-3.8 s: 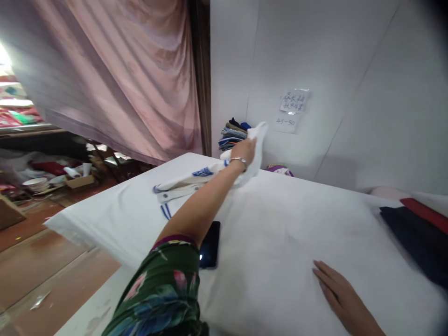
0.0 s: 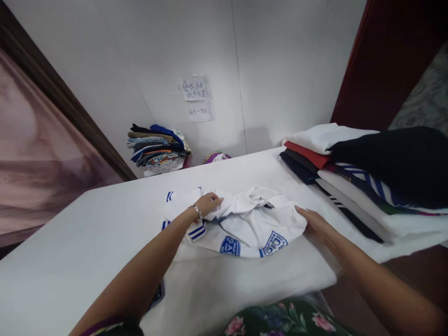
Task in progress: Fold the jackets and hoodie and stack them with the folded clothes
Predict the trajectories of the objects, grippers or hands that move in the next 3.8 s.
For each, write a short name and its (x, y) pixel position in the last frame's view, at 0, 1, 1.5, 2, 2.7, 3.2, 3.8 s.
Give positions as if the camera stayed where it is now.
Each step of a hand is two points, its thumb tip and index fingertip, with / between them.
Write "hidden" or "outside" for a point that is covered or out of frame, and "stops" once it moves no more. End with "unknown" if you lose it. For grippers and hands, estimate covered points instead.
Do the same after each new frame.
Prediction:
white jacket with blue denim panel: (237, 222) (234, 135) (242, 171) (247, 197) (250, 223) (249, 227) (237, 223)
left hand: (223, 201)/(220, 204) (122, 53)/(100, 36) unknown
right hand: (293, 209)/(290, 211) (350, 67)/(326, 75) unknown

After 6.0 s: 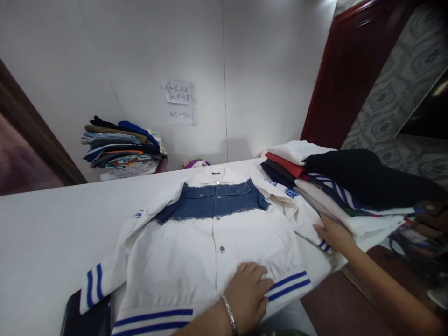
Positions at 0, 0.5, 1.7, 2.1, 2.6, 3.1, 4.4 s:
white jacket with blue denim panel: (218, 233) (218, 233) (223, 234) (229, 229) (213, 235) (212, 235) (199, 237)
right hand: (315, 224)/(316, 215) (317, 189)/(313, 187) (286, 215)/(285, 209) (279, 230)/(272, 214) (230, 253)/(229, 251) (238, 246)/(233, 234) (258, 295)/(253, 303)

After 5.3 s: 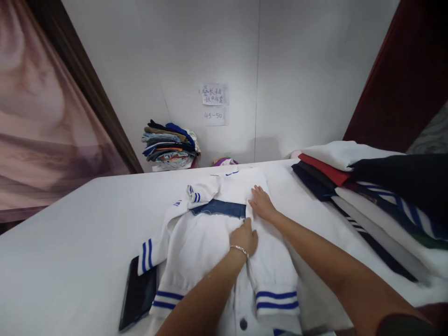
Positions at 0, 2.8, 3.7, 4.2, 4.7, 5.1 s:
white jacket with blue denim panel: (224, 238) (228, 237) (215, 256) (231, 254) (262, 258) (261, 257)
left hand: (254, 231)/(249, 220) outside/(275, 278) outside outside/(226, 330) outside/(226, 320) outside/(228, 320)
right hand: (250, 200)/(251, 190) (284, 263)/(274, 250) (268, 197)/(262, 201) (298, 198)/(298, 195) (346, 225)/(346, 219) (273, 211)/(267, 199)

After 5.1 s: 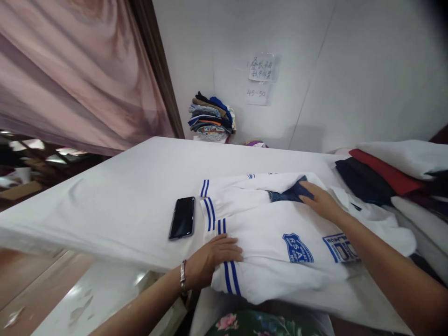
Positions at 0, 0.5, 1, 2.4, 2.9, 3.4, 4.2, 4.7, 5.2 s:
white jacket with blue denim panel: (280, 229) (276, 226) (268, 207) (264, 202) (261, 200) (261, 200) (261, 204) (263, 203) (265, 204)
left hand: (228, 275)/(243, 260) (230, 278)/(244, 263) (209, 218)/(226, 217) (208, 200)/(214, 200) (234, 222)/(234, 209) (232, 223)/(233, 211) (231, 226)/(234, 214) (222, 210)/(225, 212) (232, 216)/(229, 217)
right hand: (301, 196)/(298, 184) (247, 196)/(244, 181) (260, 163)/(258, 162) (387, 248)/(385, 238) (385, 249)/(377, 239) (388, 238)/(376, 227) (348, 248)/(340, 232) (343, 246)/(328, 230) (334, 235)/(324, 218)

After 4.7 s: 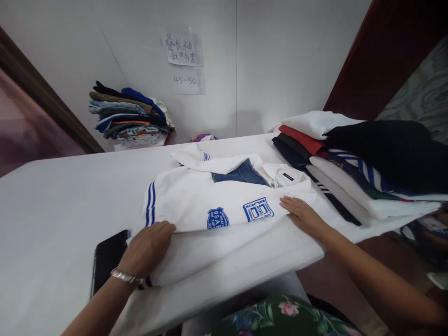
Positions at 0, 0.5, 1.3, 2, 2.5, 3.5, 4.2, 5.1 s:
white jacket with blue denim panel: (217, 203) (217, 206) (223, 206) (224, 204) (222, 204) (223, 215) stops
left hand: (167, 235)/(174, 234) (181, 238)/(179, 239) (195, 208)/(188, 198) (207, 211)/(200, 199) (207, 211)/(201, 200) (170, 215)/(176, 210) (185, 214)/(186, 200) (165, 204)/(171, 201)
right hand: (291, 212)/(278, 204) (282, 207)/(271, 197) (245, 210)/(240, 198) (193, 173)/(197, 165) (243, 138)/(239, 138) (302, 184)/(298, 175) (276, 176)/(278, 168) unknown

